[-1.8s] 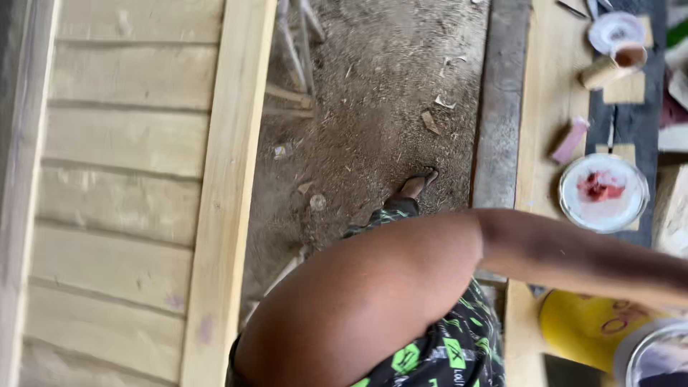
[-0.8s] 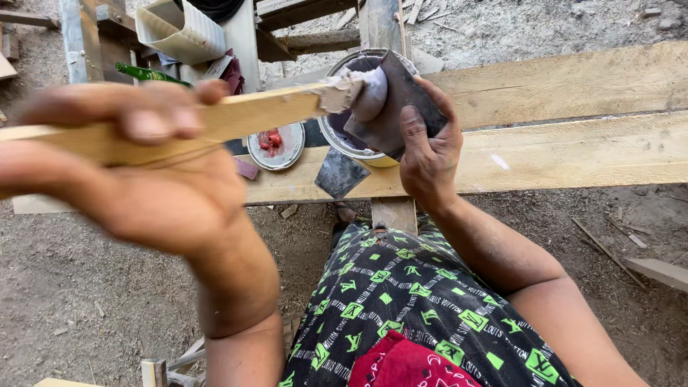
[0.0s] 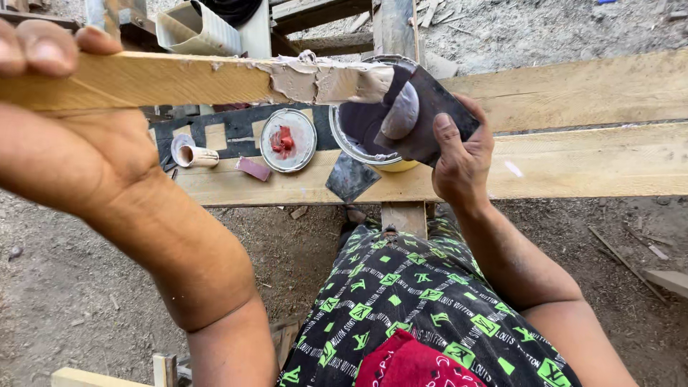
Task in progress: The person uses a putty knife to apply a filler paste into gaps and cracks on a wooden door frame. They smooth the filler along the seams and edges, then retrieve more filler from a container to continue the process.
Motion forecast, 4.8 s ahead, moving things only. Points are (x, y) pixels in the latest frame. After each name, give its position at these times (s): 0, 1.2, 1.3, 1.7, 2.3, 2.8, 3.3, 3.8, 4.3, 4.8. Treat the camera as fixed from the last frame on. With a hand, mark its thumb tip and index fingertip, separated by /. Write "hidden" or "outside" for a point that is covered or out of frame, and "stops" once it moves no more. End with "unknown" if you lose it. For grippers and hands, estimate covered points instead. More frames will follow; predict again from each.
long wooden stirring stick: (177, 81) (326, 103) (326, 103) (326, 103) (326, 103) (326, 103) (326, 103) hidden hidden hidden
larger square metal scraper blade: (424, 116) (412, 214) (407, 218) (385, 216) (337, 198) (309, 180) (367, 261) outside outside outside
smaller blue-grey metal scraper blade: (351, 177) (351, 177) (347, 177) (323, 199) (264, 151) (262, 164) (328, 259) outside outside outside
left hand: outside/(67, 89) (340, 189)/(313, 183) (344, 193)/(315, 188) (313, 202)/(311, 201) (261, 166)/(269, 154) (256, 177)/(272, 165) (298, 264)/(327, 272) outside outside outside
right hand: (445, 119)/(452, 99) (423, 201)/(407, 189) (415, 205)/(397, 194) (391, 202)/(375, 194) (347, 190)/(339, 183) (319, 178)/(322, 166) (385, 274)/(388, 250) outside outside outside

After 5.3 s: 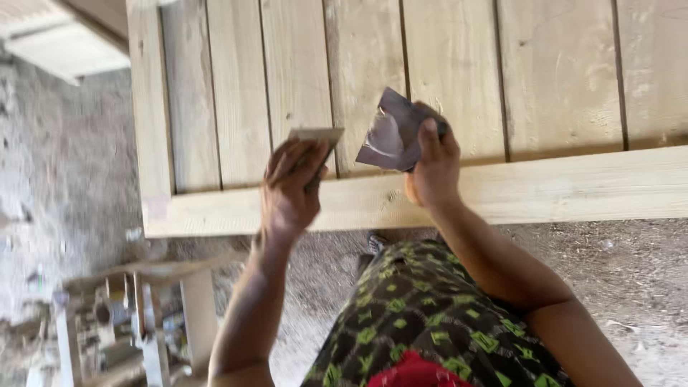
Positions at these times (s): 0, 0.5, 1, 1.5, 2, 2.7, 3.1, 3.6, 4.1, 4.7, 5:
larger square metal scraper blade: (396, 133) (391, 125) (423, 132) (410, 96) (383, 160) (379, 178) (387, 203) (449, 241) (448, 216) (462, 264) (445, 248)
smaller blue-grey metal scraper blade: (316, 151) (343, 130) (329, 118) (371, 150) (323, 148) (346, 210) (309, 248) (366, 226) (429, 249) (375, 263) (417, 265)
left hand: (334, 156)/(338, 135) (364, 153)/(380, 136) (336, 143)/(341, 118) (367, 159)/(383, 149) (336, 184)/(344, 165) (343, 228)/(362, 228) (301, 257)/(310, 264) (371, 243)/(389, 231) (445, 277)/(459, 270) (377, 285)/(393, 282) (432, 280)/(445, 284)
right hand: (432, 115)/(417, 102) (425, 114)/(408, 110) (443, 101)/(418, 116) (440, 71)/(422, 59) (423, 140)/(399, 128) (408, 172)/(401, 145) (427, 206)/(410, 168) (492, 241)/(469, 217) (487, 216)/(461, 202) (508, 260)/(475, 228) (482, 247)/(469, 198)

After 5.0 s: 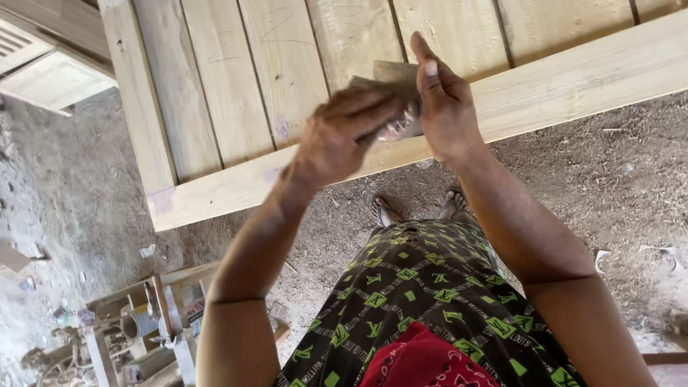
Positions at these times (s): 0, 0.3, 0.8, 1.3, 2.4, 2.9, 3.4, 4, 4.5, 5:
larger square metal scraper blade: (400, 99) (421, 80) (416, 114) (419, 78) (499, 113) (535, 145) (532, 139) (376, 149) (348, 163) (377, 138)
smaller blue-grey metal scraper blade: (371, 104) (366, 133) (341, 107) (387, 102) (384, 143) (401, 135) (439, 138) (270, 182) (266, 168) (271, 149)
left hand: (390, 121)/(399, 114) (364, 146)/(386, 143) (364, 140)/(368, 114) (399, 127)/(408, 103) (390, 156)/(400, 132) (393, 150)/(402, 139) (432, 148)/(436, 141) (274, 191)/(278, 174) (265, 177)/(272, 169) (270, 157)/(282, 148)
right hand: (425, 71)/(411, 47) (458, 56)/(438, 45) (457, 86)/(433, 68) (458, 66)/(442, 43) (536, 101)/(521, 87) (570, 137)/(550, 125) (559, 126)/(527, 108) (391, 131)/(376, 130) (361, 149)/(351, 139) (400, 128)/(385, 120)

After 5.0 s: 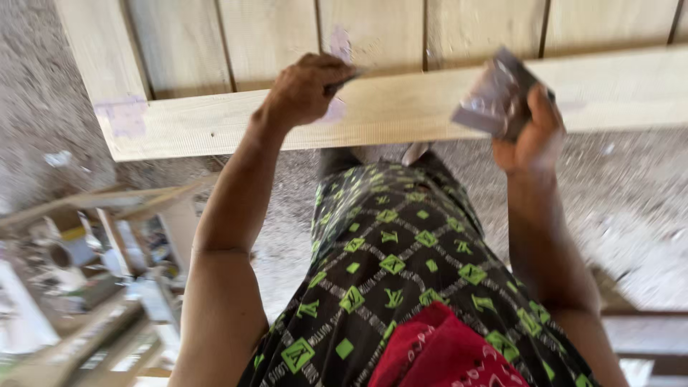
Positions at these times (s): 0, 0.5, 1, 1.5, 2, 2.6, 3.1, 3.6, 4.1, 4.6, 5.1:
larger square metal scraper blade: (500, 97) outside (561, 23) (545, 69) (532, 74) (487, 42) (359, 116) (352, 131) (343, 124) (465, 146) (661, 268)
smaller blue-grey metal scraper blade: (342, 77) (405, 26) (399, 4) outside (364, 14) (256, 22) (252, 42) (229, 77) (241, 65) (440, 144) (610, 156)
left hand: (338, 89)/(358, 79) (384, 54)/(429, 34) (385, 37)/(425, 7) outside (343, 56)/(376, 43) (253, 52)/(277, 25) (234, 46)/(260, 46) (207, 98)/(231, 91) (235, 66)/(267, 69) (404, 175)/(432, 166) (572, 178)/(629, 182)
right hand: (542, 92)/(520, 75) outside outside (599, 51)/(563, 39) (584, 54)/(546, 45) (542, 2)/outside (385, 111)/(375, 85) (371, 129)/(359, 105) (378, 116)/(364, 93) (494, 151)/(480, 120) outside/(682, 255)

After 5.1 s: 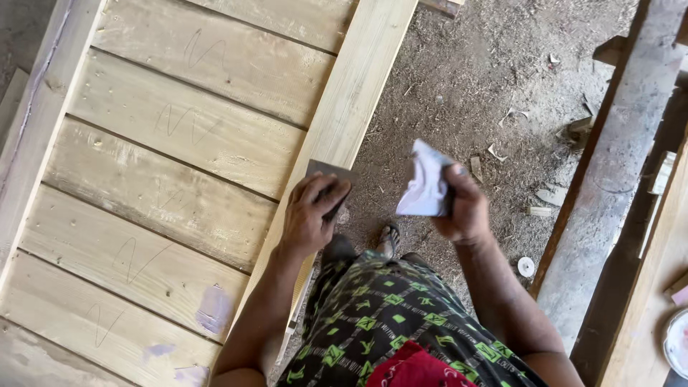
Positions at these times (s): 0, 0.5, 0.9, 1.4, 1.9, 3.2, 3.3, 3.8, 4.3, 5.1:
larger square metal scraper blade: (429, 182) (428, 58) outside outside outside outside outside outside outside outside
smaller blue-grey metal scraper blade: (329, 184) (320, 67) (332, 1) (294, 67) (312, 63) (299, 64) (300, 67) (294, 104) (306, 70) outside
left hand: (345, 204)/(348, 181) (332, 87)/(334, 55) (343, 31)/outside (292, 91)/(307, 66) (309, 89)/(324, 67) (297, 91)/(313, 67) (296, 94)/(312, 71) (295, 134)/(308, 108) (310, 90)/(320, 69) outside
right hand: (449, 165)/(422, 164) (449, 45)/(441, 49) outside outside outside outside outside outside outside outside

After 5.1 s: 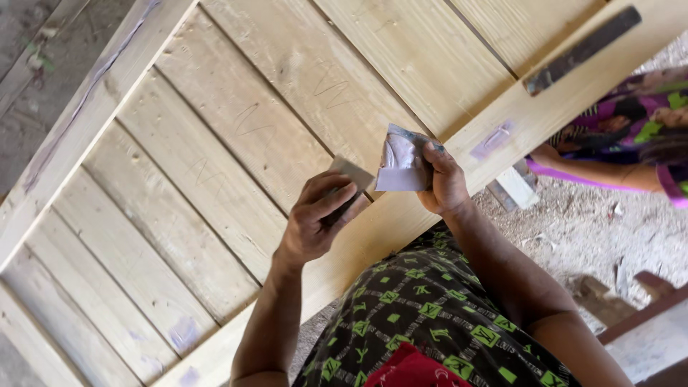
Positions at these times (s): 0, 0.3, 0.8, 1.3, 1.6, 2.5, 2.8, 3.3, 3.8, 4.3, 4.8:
larger square metal scraper blade: (406, 160) (396, 143) (406, 94) (419, 109) (426, 130) (357, 68) (395, 23) (390, 49) (443, 33) (427, 24) (422, 40)
smaller blue-grey metal scraper blade: (348, 182) (374, 164) (392, 120) (328, 146) (311, 186) (336, 104) (285, 57) (309, 96) (308, 71) (322, 51) (385, 130)
left hand: (352, 207)/(354, 185) (384, 184)/(393, 155) (406, 156)/(403, 122) (340, 156)/(343, 138) (323, 199)/(313, 179) (343, 122)/(352, 104) (283, 70)/(286, 47) (312, 103)/(319, 85) (304, 83)/(316, 63) (322, 69)/(332, 56) (396, 139)/(400, 123)
right hand: (430, 141)/(412, 133) (418, 94)/(389, 95) (427, 63)/(390, 66) (442, 71)/(416, 68) (451, 103)/(416, 103) (381, 54)/(375, 63) (422, 5)/(407, 8) (415, 28)/(399, 32) (466, 12)/(446, 10) outside/(435, 1) (452, 14)/(428, 17)

